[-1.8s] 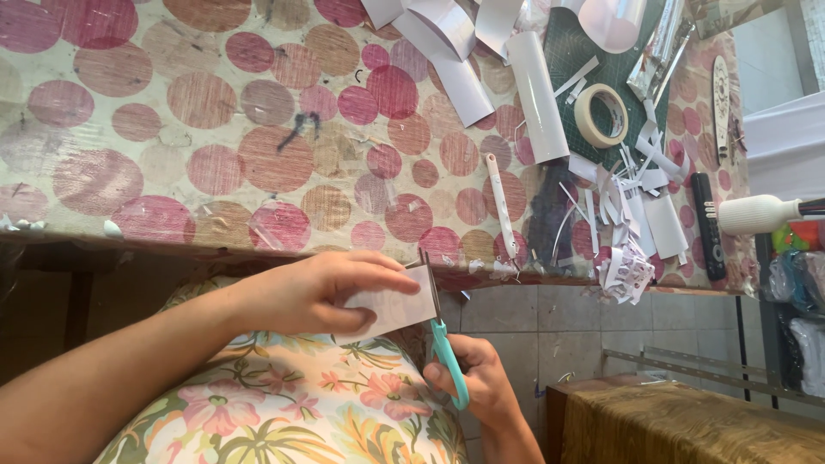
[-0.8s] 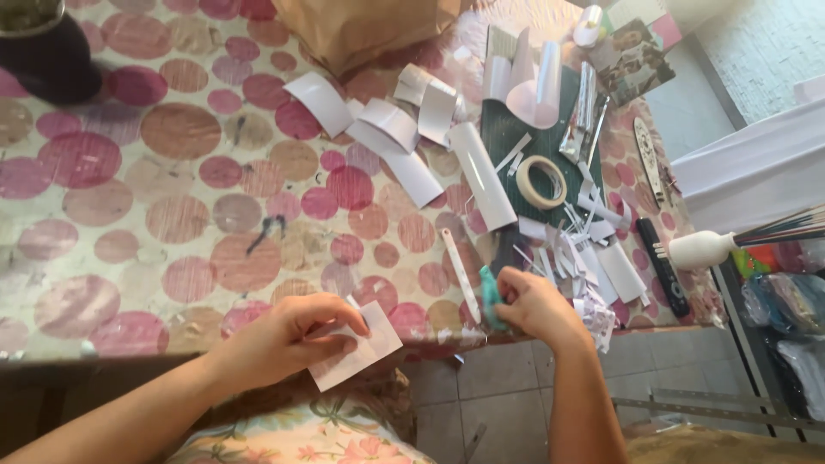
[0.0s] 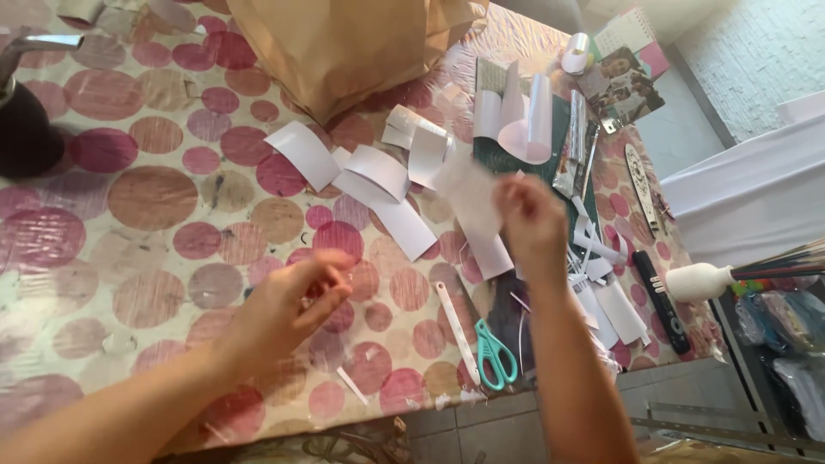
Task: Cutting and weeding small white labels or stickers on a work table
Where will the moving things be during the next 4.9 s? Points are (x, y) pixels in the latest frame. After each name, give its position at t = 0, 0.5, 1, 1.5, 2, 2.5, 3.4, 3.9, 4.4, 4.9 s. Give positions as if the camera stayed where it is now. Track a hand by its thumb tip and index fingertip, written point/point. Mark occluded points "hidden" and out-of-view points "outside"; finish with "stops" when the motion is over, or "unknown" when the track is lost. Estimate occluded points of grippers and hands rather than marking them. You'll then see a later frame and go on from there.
small white rectangular card: (467, 191) (449, 96) (449, 162) (543, 219) (467, 272) (337, 317) (326, 337) (337, 316) (360, 309) (361, 291)
curled glossy white adhesive sheet: (485, 245) (485, 245) (485, 245) (485, 245) (485, 245) (485, 245) (384, 298) (347, 212) (310, 224) (336, 227)
left hand: (348, 303)/(354, 278) (349, 299)/(347, 302) (343, 299)/(345, 299) (332, 304)/(337, 295) (334, 304)/(335, 301) (317, 314)/(342, 292) (345, 314)/(348, 243) (320, 273)/(318, 214) (295, 248)/(312, 221) (308, 255)/(327, 211)
right hand: (498, 190)/(493, 197) (450, 120)/(451, 108) (480, 152)/(474, 154) (572, 218)/(567, 218) (504, 264)/(502, 254) (458, 273)/(461, 250) (429, 328)/(422, 322) (369, 351)/(374, 273) (380, 340)/(381, 295) (372, 287)/(392, 250)

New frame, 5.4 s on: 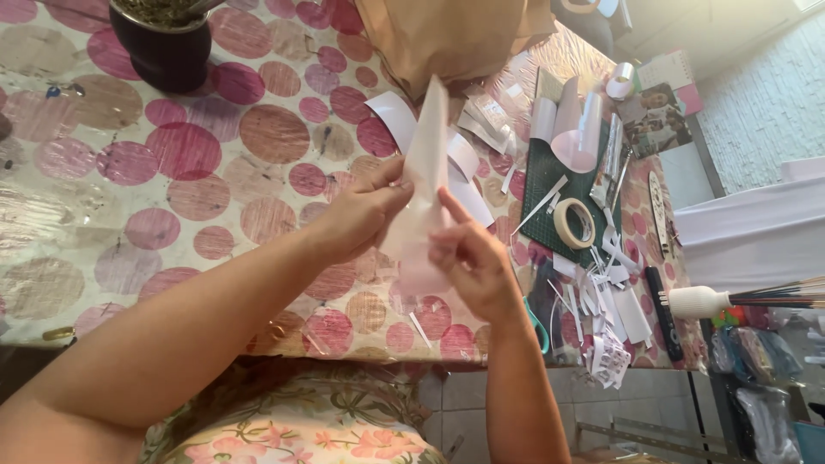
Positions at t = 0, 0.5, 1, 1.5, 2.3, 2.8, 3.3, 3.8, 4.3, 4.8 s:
teal-handled scissors: (535, 325) (535, 325) (535, 325) (535, 325) (535, 325) (535, 325) (535, 325) (535, 325) (535, 325) (532, 308)
small white rectangular card: (423, 264) (419, 297) (410, 326) (435, 237) (428, 233) (426, 234) (421, 224) (423, 237) (422, 240) (422, 264)
curled glossy white adhesive sheet: (423, 168) (427, 163) (425, 156) (450, 167) (461, 177) (459, 177) (435, 171) (451, 179) (449, 184) (463, 219)
left hand: (411, 191)/(426, 159) (408, 184)/(419, 153) (405, 183)/(417, 148) (435, 235)/(445, 175) (429, 235)/(442, 183) (427, 226)/(439, 184) (422, 216)/(431, 177) (421, 223)/(436, 184) (420, 230)/(434, 192) (420, 254)/(441, 224)
right hand: (432, 255)/(432, 244) (424, 289)/(418, 279) (407, 302)/(406, 291) (449, 209)/(475, 205) (455, 212)/(511, 175) (452, 212)/(507, 172) (416, 256)/(478, 194) (484, 312)/(497, 322) (545, 340)/(545, 335) (537, 337)/(538, 328)

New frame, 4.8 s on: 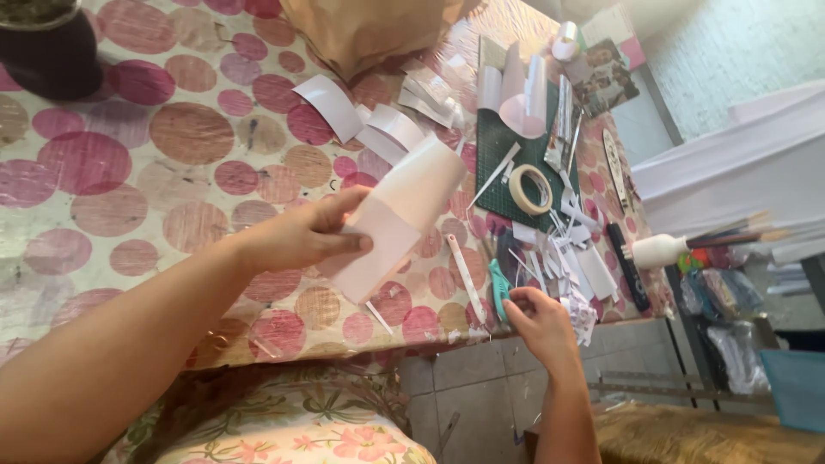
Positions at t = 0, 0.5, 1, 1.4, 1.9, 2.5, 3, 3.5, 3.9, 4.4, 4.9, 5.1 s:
teal-handled scissors: (498, 278) (448, 309) (445, 303) (440, 300) (428, 293) (508, 267) (512, 276) stops
small white rectangular card: (370, 250) (359, 263) (352, 271) (349, 277) (348, 283) (361, 233) (386, 235) (390, 234) (381, 225) (376, 232) (365, 228) (366, 231)
curled glossy white adhesive sheet: (410, 198) (417, 223) (416, 231) (413, 236) (377, 294) (377, 256) (379, 258) (384, 253) (384, 234) (384, 240) (378, 239) (371, 234)
short curled white offcut: hidden hidden hidden hidden (421, 226) (414, 250) (443, 222) (494, 216) stops
left hand: (367, 240)/(385, 206) (369, 256)/(386, 235) (369, 262)/(393, 239) (369, 269)/(392, 247) (366, 277)/(389, 246) (361, 233)/(375, 207) (357, 238)/(372, 211) (363, 228)/(370, 205) (358, 213)/(365, 190) (359, 217)/(366, 197) (354, 222)/(359, 193) (359, 232)/(365, 202)
right hand: (504, 306)/(505, 297) (457, 346)/(451, 332) (452, 336)/(461, 335) (443, 332)/(460, 334) (427, 321)/(449, 329) (509, 284)/(518, 280) (456, 220)/(470, 201) (447, 268)/(443, 262) (391, 330)/(391, 328) (396, 361)/(395, 346) (565, 267)/(564, 263) (513, 257)/(514, 244)

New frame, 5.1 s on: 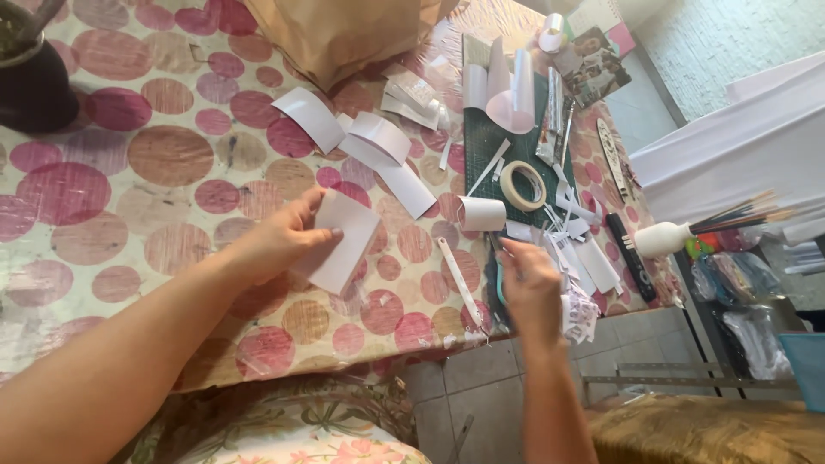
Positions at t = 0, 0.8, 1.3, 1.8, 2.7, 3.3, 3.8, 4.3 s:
small white rectangular card: (335, 241) (345, 276) (352, 280) stops
curled glossy white adhesive sheet: (352, 242) (311, 218) (337, 242) (342, 262) (348, 267) (346, 271) (325, 281) (240, 177)
left hand: (340, 242)/(345, 211) (313, 221)/(320, 198) (339, 240)/(351, 218) (353, 249)/(366, 229) (360, 256)/(373, 232) (358, 255)/(371, 232) (344, 229)/(342, 245) (207, 134)/(207, 126)
right hand: (502, 256)/(502, 243) (381, 274)/(387, 254) (389, 239)/(385, 224) (367, 227)/(370, 210) (371, 224)/(371, 216) (369, 227)/(372, 221) (356, 277)/(355, 274) (463, 288)/(460, 296)

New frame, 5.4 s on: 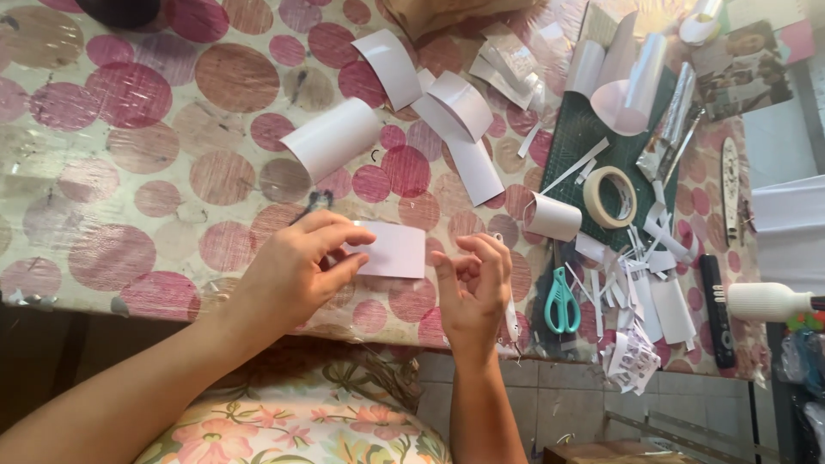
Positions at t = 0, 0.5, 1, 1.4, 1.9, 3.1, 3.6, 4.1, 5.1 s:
small white rectangular card: (387, 250) (387, 250) (387, 250) (387, 250) (387, 250) (387, 250) (387, 250) (367, 301) (374, 313)
left hand: (362, 257)/(369, 240) (357, 260)/(361, 240) (356, 264)/(359, 241) (353, 265)/(357, 242) (344, 277)/(349, 252) (353, 347)/(399, 307) (356, 354)/(374, 313) (347, 360)/(354, 328) (325, 372)/(326, 372)
right hand: (440, 254)/(462, 244) (422, 248)/(441, 237) (416, 250)/(434, 236) (415, 252)/(445, 226) (379, 300)/(381, 274) (597, 319)/(604, 309) (455, 341)/(457, 306) (414, 301)/(418, 267) (417, 309)/(436, 253)

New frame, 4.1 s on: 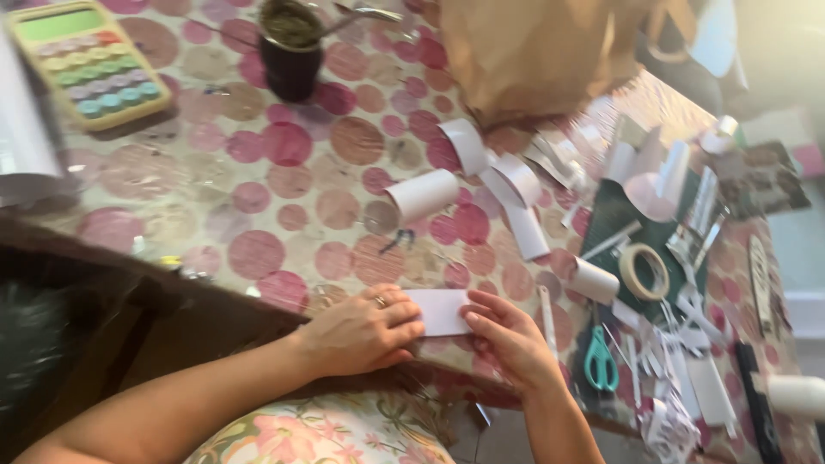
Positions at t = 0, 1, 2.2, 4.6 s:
small white rectangular card: (432, 312) (449, 313) (433, 308) hidden
left hand: (413, 357)/(422, 331) (404, 355)/(409, 349) (394, 335)/(415, 330) unknown
right hand: (471, 318)/(473, 294) (481, 316)/(499, 273) (586, 348)/(602, 337) outside

